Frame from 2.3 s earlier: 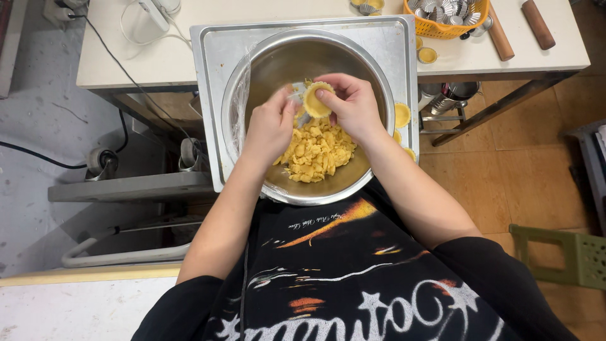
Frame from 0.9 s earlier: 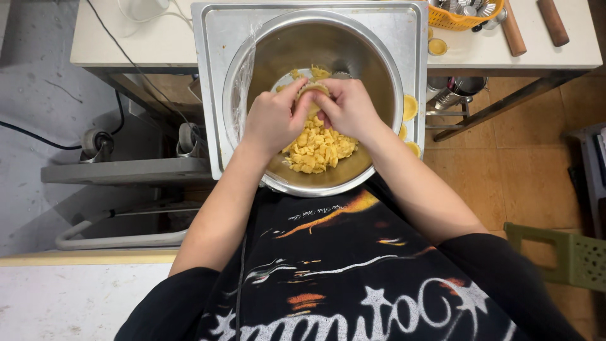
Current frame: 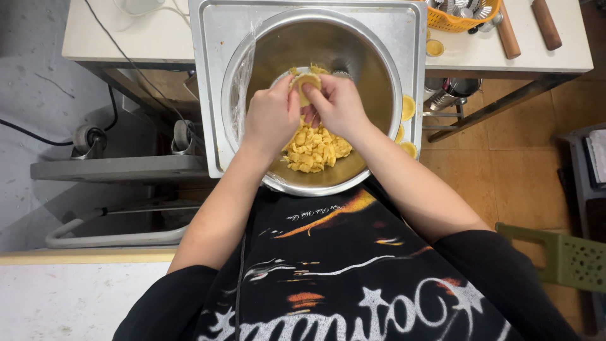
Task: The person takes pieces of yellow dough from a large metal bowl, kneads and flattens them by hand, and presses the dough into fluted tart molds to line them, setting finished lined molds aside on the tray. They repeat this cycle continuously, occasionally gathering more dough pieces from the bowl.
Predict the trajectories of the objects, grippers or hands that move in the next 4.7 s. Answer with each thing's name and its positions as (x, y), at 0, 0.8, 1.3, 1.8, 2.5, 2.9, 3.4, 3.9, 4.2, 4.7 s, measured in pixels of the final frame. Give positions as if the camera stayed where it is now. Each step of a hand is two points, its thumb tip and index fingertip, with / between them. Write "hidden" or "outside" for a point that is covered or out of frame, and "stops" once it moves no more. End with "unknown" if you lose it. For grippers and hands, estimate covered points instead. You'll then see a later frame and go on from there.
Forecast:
left hand: (295, 88)/(295, 75) (295, 91)/(297, 82) (300, 94)/(303, 91) (300, 86)/(302, 81) (297, 90)/(297, 86) (297, 86)/(297, 82) (296, 93)/(301, 81) (306, 80)/(284, 96) (286, 72)/(284, 93) (303, 80)/(288, 99)
right hand: (308, 85)/(303, 94) (306, 89)/(299, 94) (308, 91)/(301, 83) (307, 86)/(300, 88) (310, 90)/(302, 77) (304, 88)/(304, 66) (307, 90)/(302, 86) (308, 91)/(297, 86) (307, 86)/(297, 86) (311, 87)/(305, 81)

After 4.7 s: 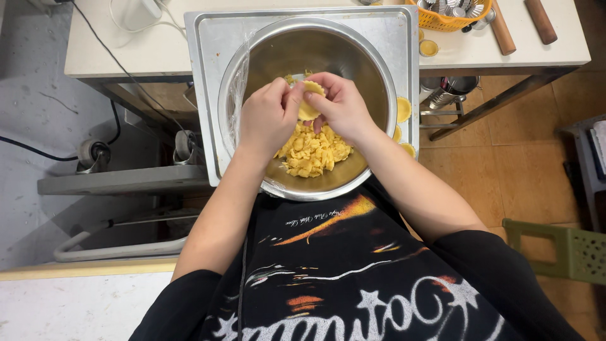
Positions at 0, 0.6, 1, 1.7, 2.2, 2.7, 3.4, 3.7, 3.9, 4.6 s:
left hand: (299, 87)/(286, 106) (298, 85)/(287, 102) (290, 84)/(291, 78) (287, 83)/(289, 74) (292, 82)/(292, 97) (299, 87)/(289, 107) (299, 89)/(285, 105) (292, 83)/(290, 98) (289, 83)/(292, 85) (291, 78)/(293, 91)
right hand: (308, 93)/(301, 87) (306, 95)/(302, 86) (310, 96)/(301, 91) (310, 95)/(304, 90) (302, 100)/(296, 99) (304, 95)/(303, 95) (304, 98)/(301, 91) (304, 100)/(297, 96) (306, 100)/(298, 87) (310, 92)/(306, 83)

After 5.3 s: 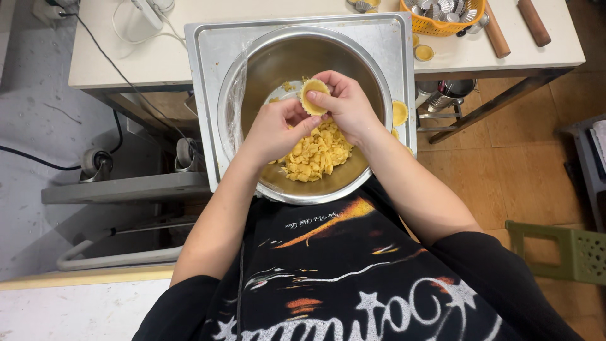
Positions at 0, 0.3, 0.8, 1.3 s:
fluted tart mold lined with yellow dough: (315, 97) (313, 101) (300, 122) (299, 121)
left hand: (315, 120)/(309, 121) (281, 91)/(291, 86) (286, 94)/(310, 95) (292, 94)/(300, 82)
right hand: (310, 92)/(311, 84) (309, 97)/(308, 88) (294, 112)/(292, 105) (299, 110)/(293, 103)

